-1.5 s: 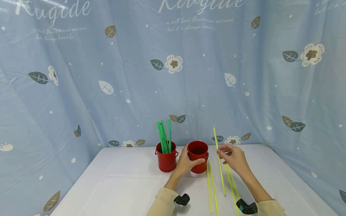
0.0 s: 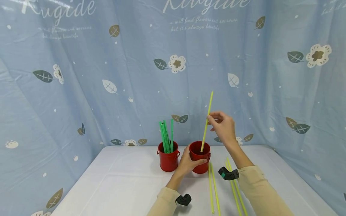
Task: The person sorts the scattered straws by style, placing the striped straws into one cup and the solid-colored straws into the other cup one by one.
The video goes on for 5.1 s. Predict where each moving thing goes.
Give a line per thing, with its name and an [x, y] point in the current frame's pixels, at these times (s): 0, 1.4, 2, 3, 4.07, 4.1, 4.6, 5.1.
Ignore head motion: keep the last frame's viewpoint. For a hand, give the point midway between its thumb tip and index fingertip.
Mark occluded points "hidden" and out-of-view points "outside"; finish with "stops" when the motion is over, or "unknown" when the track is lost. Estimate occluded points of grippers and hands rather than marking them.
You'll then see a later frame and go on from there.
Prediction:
yellow straw: [207, 124] [203, 140] [198, 137] stops
right hand: [207, 117] [203, 141] [202, 138] [216, 148] [213, 170] [213, 170] [213, 174] [212, 175]

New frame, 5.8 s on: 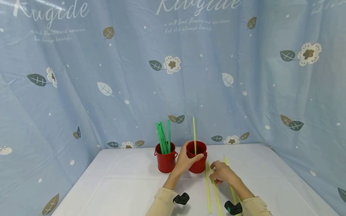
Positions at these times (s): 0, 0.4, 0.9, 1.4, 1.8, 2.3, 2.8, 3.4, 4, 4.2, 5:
yellow straw: [215, 189] [217, 188] [219, 185] [220, 181] [220, 174] [215, 157] [208, 134] [204, 124] [200, 130] [200, 133] [197, 138]
right hand: [211, 176] [212, 173] [213, 168] [215, 164] [217, 157] [214, 142] [208, 121] [204, 111] [201, 118] [199, 125] [197, 133]

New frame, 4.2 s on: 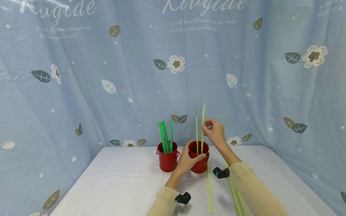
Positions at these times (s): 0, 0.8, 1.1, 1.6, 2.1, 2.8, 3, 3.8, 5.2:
right hand: [202, 125] [199, 133] [201, 133] [202, 133] [208, 139] [211, 151] [212, 153] [209, 165] [208, 175]

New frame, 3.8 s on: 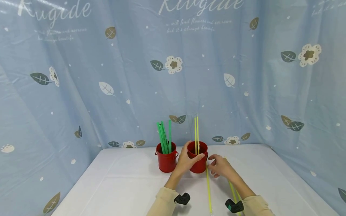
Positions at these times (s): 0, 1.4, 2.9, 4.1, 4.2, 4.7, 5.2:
yellow straw: [209, 187] [210, 187] [214, 177] [215, 162] [214, 160] [213, 148] [210, 131]
right hand: [208, 165] [207, 175] [212, 166] [213, 154] [214, 152] [213, 141] [210, 127]

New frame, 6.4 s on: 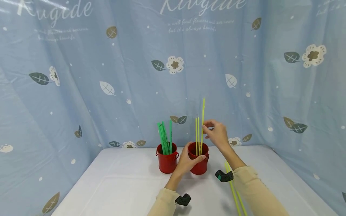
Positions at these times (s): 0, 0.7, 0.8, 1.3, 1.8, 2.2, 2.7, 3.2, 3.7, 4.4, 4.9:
yellow straw: [203, 128] [199, 133] [199, 133] [199, 135] [200, 137] stops
right hand: [201, 126] [199, 132] [199, 133] [199, 136] [200, 137] [200, 139] [213, 143] [228, 167] [230, 174] [229, 176] [230, 177]

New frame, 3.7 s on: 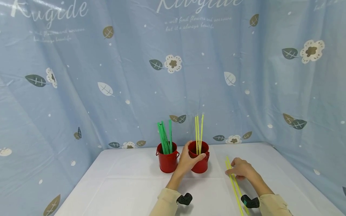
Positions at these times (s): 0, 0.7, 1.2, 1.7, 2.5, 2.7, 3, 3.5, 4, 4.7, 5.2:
yellow straw: [237, 185] [237, 185] [237, 186] [237, 186] [238, 185] [239, 185] [238, 183] [234, 178] [229, 169] [219, 149] [215, 138]
right hand: [230, 172] [230, 174] [230, 175] [232, 174] [234, 172] [234, 171] [233, 168] [229, 159] [225, 151] [217, 135] [214, 125]

